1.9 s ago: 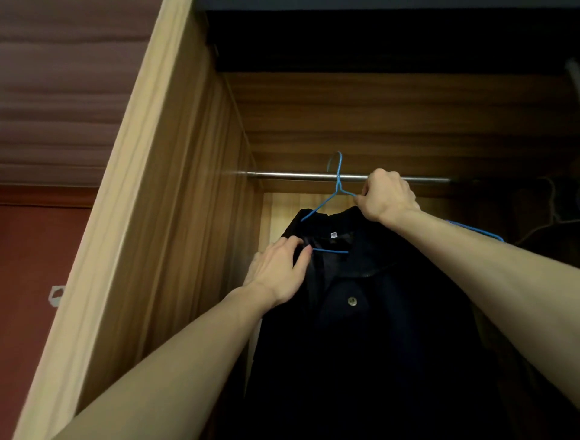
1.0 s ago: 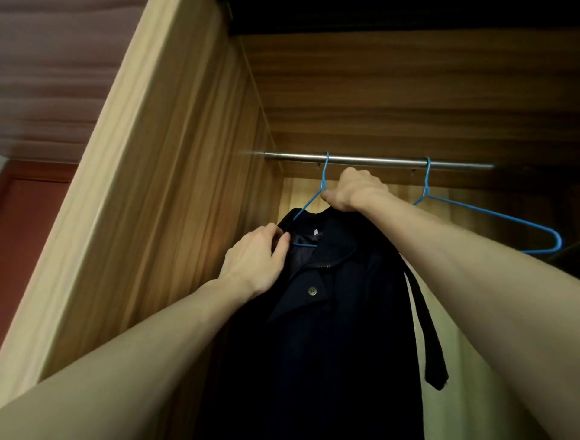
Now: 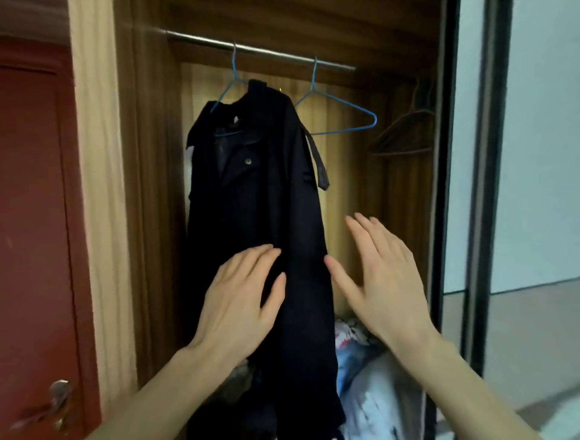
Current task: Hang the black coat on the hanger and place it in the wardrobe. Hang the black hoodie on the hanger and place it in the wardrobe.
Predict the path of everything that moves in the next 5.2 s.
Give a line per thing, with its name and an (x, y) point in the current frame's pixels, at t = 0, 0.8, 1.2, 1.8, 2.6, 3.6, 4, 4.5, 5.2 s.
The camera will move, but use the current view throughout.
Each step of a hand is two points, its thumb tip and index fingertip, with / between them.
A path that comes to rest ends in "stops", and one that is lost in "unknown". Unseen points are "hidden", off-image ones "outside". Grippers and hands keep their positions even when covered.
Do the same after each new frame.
left hand: (280, 274)/(277, 251) outside unknown

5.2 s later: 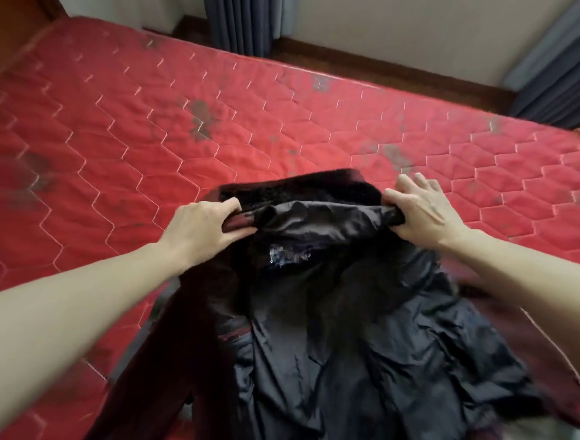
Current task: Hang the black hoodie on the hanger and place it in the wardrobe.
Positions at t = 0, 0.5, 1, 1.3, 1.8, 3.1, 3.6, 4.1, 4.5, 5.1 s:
maroon and black hoodie jacket: (326, 327) outside hidden hidden hidden hidden hidden hidden hidden hidden
left hand: (256, 228)/(234, 216) (115, 297)/(134, 220) unknown

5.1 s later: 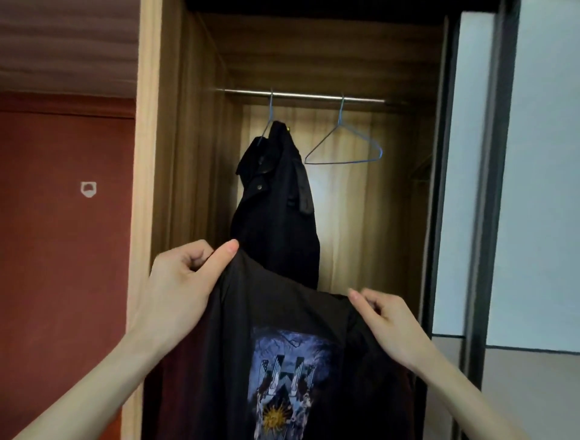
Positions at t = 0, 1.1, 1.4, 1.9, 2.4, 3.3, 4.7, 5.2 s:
blue wire hanger: (341, 130) (341, 130) (341, 130) (341, 130) (343, 128) (372, 164) (391, 349) (285, 423)
maroon and black hoodie jacket: (281, 367) (337, 317) (348, 307) (359, 283) (367, 265) (359, 301) outside outside
left hand: (234, 240)/(194, 278) (337, 239)/(322, 268) (349, 237)/(331, 263) (358, 229)/(336, 251) (370, 224)/(343, 244) (370, 228)/(338, 245) (237, 302)/(179, 335) (255, 366)/(203, 390)
right hand: (348, 292)/(377, 316) (373, 295)/(383, 311) (391, 294)/(400, 311) (411, 232)/(409, 238) (364, 136)/(363, 129) (369, 183)/(380, 203) (375, 356)/(378, 381) (270, 430)/outside

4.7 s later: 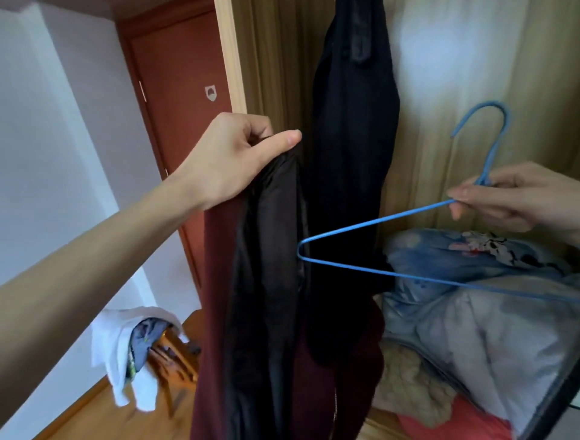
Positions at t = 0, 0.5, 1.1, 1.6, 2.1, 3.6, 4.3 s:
blue wire hanger: (480, 195) (355, 247) (332, 234) (360, 243) (351, 242) (266, 234) (321, 212)
maroon and black hoodie jacket: (267, 318) (263, 342) (275, 346) (298, 326) (311, 335) (319, 342) (333, 341)
left hand: (296, 133)/(255, 161) (317, 191)/(278, 204) (310, 204)/(272, 222) (296, 216)/(305, 212) (317, 247)/(281, 252) (241, 245)/(209, 277) (293, 226)/(263, 242)
right hand: (448, 193)/(450, 220) (331, 239)/(335, 268) (311, 226)/(313, 255) (345, 232)/(336, 255) (338, 241)/(327, 255) (387, 221)/(386, 210) (386, 250)/(388, 241)

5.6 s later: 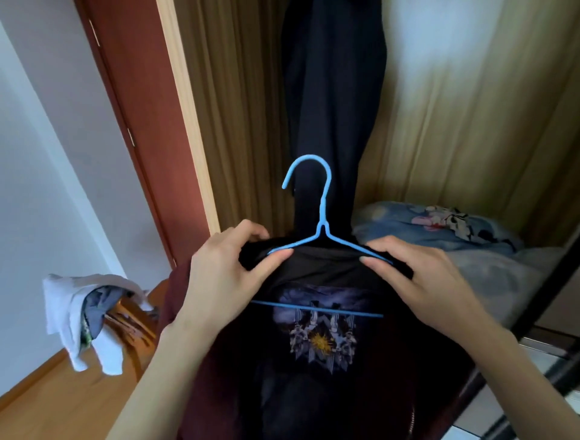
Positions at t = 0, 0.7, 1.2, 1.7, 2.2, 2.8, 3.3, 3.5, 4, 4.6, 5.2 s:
blue wire hanger: (323, 236) (411, 188) (465, 25) outside outside outside outside outside outside outside hidden
maroon and black hoodie jacket: (313, 358) (388, 330) (441, 213) (490, 104) (535, 3) outside outside outside outside (412, 14) (398, 46)
left hand: (284, 249)/(265, 241) (345, 206)/(324, 218) unknown
right hand: (367, 260)/(363, 255) (478, 239)/(463, 214) unknown

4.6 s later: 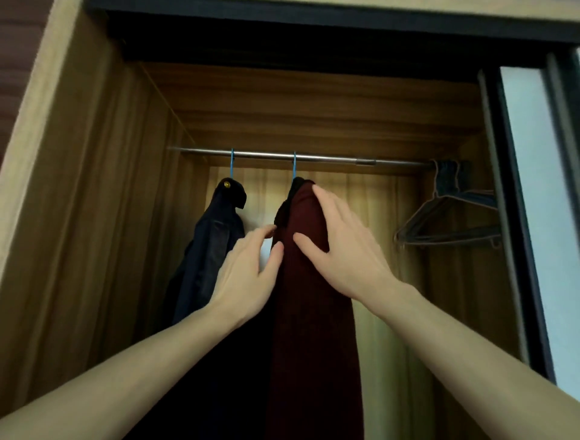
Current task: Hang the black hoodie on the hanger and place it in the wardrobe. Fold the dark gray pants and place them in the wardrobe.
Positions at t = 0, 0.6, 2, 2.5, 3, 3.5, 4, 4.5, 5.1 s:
maroon and black hoodie jacket: (313, 327) (316, 383) hidden hidden hidden hidden hidden hidden hidden
left hand: (279, 241)/(275, 222) outside unknown
right hand: (296, 232)/(316, 184) outside unknown

